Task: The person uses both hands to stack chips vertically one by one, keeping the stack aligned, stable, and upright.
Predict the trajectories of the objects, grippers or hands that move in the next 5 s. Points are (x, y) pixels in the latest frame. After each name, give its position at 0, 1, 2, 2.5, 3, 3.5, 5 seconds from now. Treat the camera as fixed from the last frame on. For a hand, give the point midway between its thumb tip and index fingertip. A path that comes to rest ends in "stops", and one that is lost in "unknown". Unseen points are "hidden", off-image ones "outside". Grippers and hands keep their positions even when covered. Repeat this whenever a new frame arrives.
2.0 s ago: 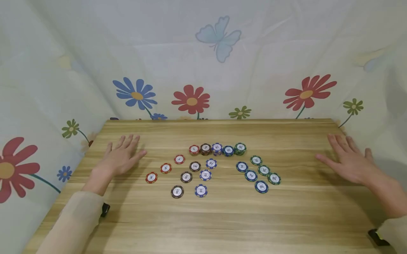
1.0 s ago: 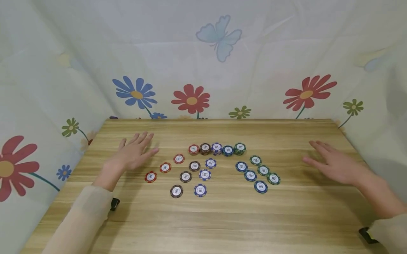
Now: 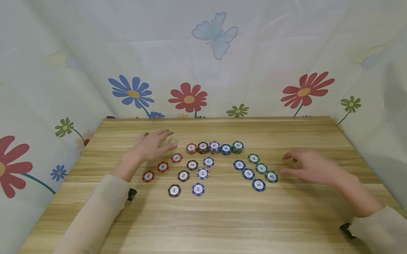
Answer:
green poker chip: (272, 176) (272, 176) (271, 175) (273, 175) (274, 171) (274, 171) (253, 151)
left hand: (179, 137) (204, 141) (227, 142) (234, 145) (240, 144) stops
right hand: (282, 165) (271, 176) (270, 175) (272, 175) (273, 172) (274, 172) (254, 152)

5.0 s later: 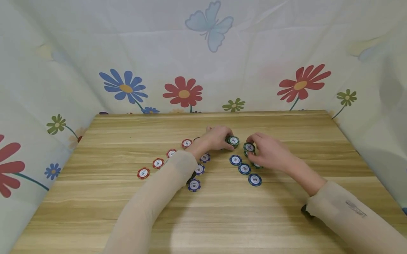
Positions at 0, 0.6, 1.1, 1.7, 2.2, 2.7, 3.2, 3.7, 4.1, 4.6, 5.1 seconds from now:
green poker chip: (249, 147) (241, 142) (237, 140) (234, 140) stops
green poker chip: (258, 165) (258, 165) (258, 165) (258, 165) (258, 165) (258, 165) (258, 165) (256, 162) (256, 163) (256, 162) (254, 152)
right hand: (250, 148) (242, 143) (238, 141) (235, 141) (236, 139) (245, 142) (255, 154) (257, 163) (257, 163) (258, 163) (254, 153)

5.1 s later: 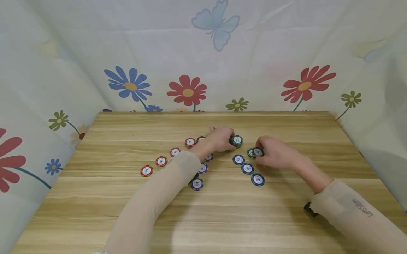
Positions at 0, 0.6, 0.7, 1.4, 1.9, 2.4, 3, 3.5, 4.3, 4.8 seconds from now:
green poker chip: (258, 152) (248, 144) (246, 144) (240, 139) stops
right hand: (258, 153) (249, 145) (247, 144) (241, 140) (240, 140) (240, 139) (253, 150) (255, 153) stops

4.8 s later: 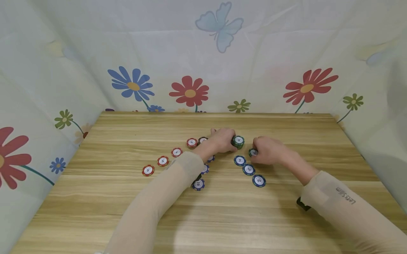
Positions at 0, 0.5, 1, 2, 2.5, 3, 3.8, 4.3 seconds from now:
green poker chip: (253, 152) (250, 145) (251, 143) (242, 138) (240, 139) stops
right hand: (255, 155) (251, 148) (253, 146) (244, 140) (242, 140) stops

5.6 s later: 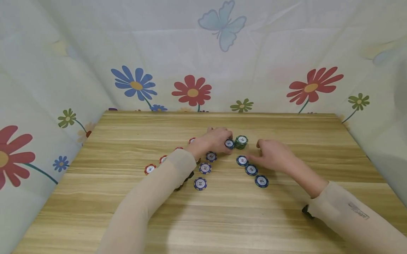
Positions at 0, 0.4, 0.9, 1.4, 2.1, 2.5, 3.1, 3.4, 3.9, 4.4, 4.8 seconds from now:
blue poker chip: (261, 181) (261, 181) (261, 181) (261, 181) (261, 179) (263, 177) (256, 165) (249, 160) (239, 151) (236, 145) (233, 143)
right hand: (254, 153) (256, 164) (256, 176) (259, 178) (265, 180) (266, 178) (260, 168) (251, 162) (241, 153) (238, 147) (234, 144)

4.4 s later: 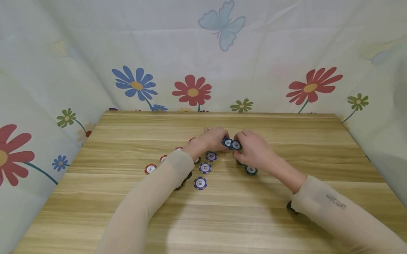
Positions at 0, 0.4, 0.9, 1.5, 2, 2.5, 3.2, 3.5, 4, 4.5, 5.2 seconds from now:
right hand: (238, 146) (235, 144) (232, 145) (231, 144) (231, 144) (232, 143) (232, 143) (232, 143) (236, 140) (245, 149) (253, 169)

